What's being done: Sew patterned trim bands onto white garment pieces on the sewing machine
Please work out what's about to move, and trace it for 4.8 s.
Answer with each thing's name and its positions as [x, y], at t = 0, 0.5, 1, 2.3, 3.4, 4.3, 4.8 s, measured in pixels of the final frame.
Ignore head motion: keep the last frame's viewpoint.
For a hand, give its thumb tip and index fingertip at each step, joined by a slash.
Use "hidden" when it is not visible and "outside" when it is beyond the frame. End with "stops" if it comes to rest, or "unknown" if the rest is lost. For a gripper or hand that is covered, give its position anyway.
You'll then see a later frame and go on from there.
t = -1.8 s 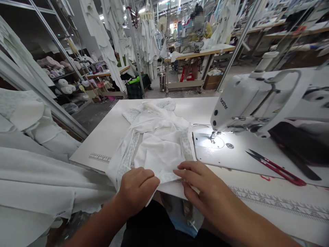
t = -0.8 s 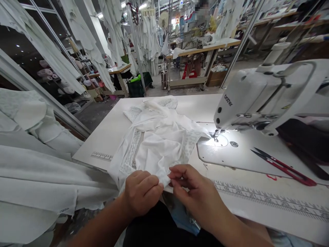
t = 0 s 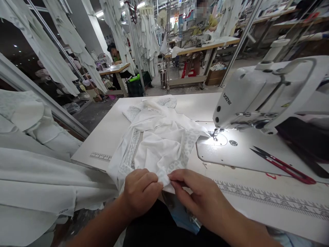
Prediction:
left hand: [158, 180]/[159, 189] [161, 177]/[159, 187] [154, 177]/[151, 185] [151, 174]/[146, 179] [163, 182]/[163, 185] [165, 186]/[164, 189] [166, 186]/[167, 189]
right hand: [175, 181]/[168, 181] [177, 184]/[168, 184] [188, 170]/[182, 167] [170, 176]/[164, 160] [173, 181]/[160, 170] [176, 183]/[173, 175] [179, 185]/[177, 182]

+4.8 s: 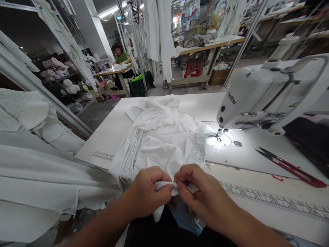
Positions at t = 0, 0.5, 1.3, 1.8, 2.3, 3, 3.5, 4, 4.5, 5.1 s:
left hand: [169, 187]/[169, 189] [170, 186]/[170, 188] [162, 178]/[163, 183] [167, 180]/[170, 181] [171, 181]/[170, 187] [147, 165]/[144, 173] [165, 173]/[163, 166] [159, 179]/[165, 185] [165, 186]/[168, 195] [170, 181]/[169, 189]
right hand: [182, 185]/[180, 182] [184, 181]/[178, 176] [208, 177]/[205, 181] [185, 187]/[179, 172] [197, 182]/[193, 192] [177, 162]/[178, 172] [180, 163]/[178, 170] [198, 174]/[187, 171] [183, 183]/[176, 179] [182, 183]/[179, 178]

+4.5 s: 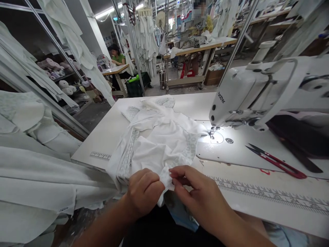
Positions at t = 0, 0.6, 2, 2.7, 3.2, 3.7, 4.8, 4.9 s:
left hand: [160, 182]/[163, 190] [165, 177]/[164, 185] [167, 179]/[168, 179] [166, 183]/[169, 188] [167, 182]/[169, 188] [167, 183]/[170, 187] [168, 176]/[167, 175] [168, 174]/[166, 177]
right hand: [177, 179]/[170, 175] [176, 178]/[173, 174] [180, 178]/[172, 176] [180, 178]/[177, 174] [178, 180]/[178, 173] [181, 179]/[178, 172] [185, 171]/[183, 167] [179, 177]/[177, 165]

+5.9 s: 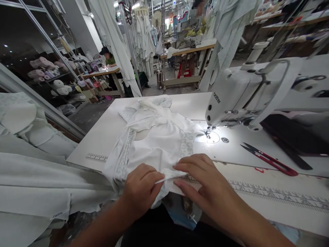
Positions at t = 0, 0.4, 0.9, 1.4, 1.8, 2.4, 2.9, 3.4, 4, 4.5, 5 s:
left hand: [161, 178]/[165, 178] [165, 185]/[168, 187] [162, 180]/[167, 182] [162, 184]/[167, 187] [157, 171]/[157, 180] [154, 170]/[153, 182] [160, 172]/[160, 178] [165, 180]/[163, 185] [167, 179]/[167, 183] [170, 177]/[170, 183] [167, 173]/[169, 178]
right hand: [177, 179]/[172, 171] [183, 176]/[179, 185] [175, 182]/[168, 172] [185, 183]/[183, 194] [177, 172]/[169, 154] [175, 161]/[178, 171] [178, 162]/[172, 157] [175, 174]/[162, 162] [175, 178]/[169, 165] [178, 178]/[172, 174] [187, 167]/[193, 168]

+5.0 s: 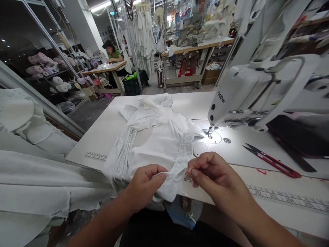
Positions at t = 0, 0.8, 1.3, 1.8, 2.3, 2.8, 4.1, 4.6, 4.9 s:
white garment with patterned trim: [152, 141] [154, 142] [152, 141] [152, 141] [157, 149] [160, 140] [161, 138] [166, 139] [167, 134]
red thread snips: [271, 161] [247, 157] [186, 180] [185, 179] [281, 156] [289, 154] stops
left hand: [168, 173]/[170, 179] [162, 168]/[161, 170] [170, 174]/[170, 171] [171, 175]/[172, 174] [200, 179]/[207, 177] [202, 164]/[200, 164] [204, 148]/[201, 155] [205, 144]/[207, 138] [208, 140]/[208, 141]
right hand: [189, 168]/[195, 169] [258, 160]/[246, 155] [186, 184]/[180, 179] [186, 183]/[181, 182] [279, 156]/[280, 153] [205, 184]/[207, 186] unknown

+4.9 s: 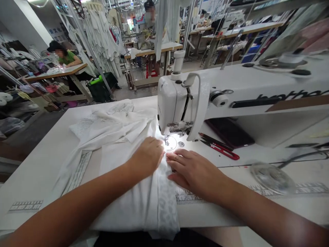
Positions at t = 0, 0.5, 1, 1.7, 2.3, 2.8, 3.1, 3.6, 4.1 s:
white garment with patterned trim: [120, 152] [123, 149] [125, 147] [126, 148] [126, 148] [126, 149] [121, 154] [118, 178] [118, 232]
left hand: [162, 149]/[163, 150] [165, 148]/[165, 149] [164, 147]/[167, 145] [164, 147]/[167, 146] [165, 146]/[166, 144] [165, 146]/[166, 144] [163, 152]/[165, 147] outside outside
right hand: [170, 174]/[167, 165] [174, 165]/[169, 161] [174, 165]/[168, 159] [175, 164]/[171, 162] [175, 163]/[172, 163] [173, 163]/[171, 160] [200, 213]/[197, 218] outside outside

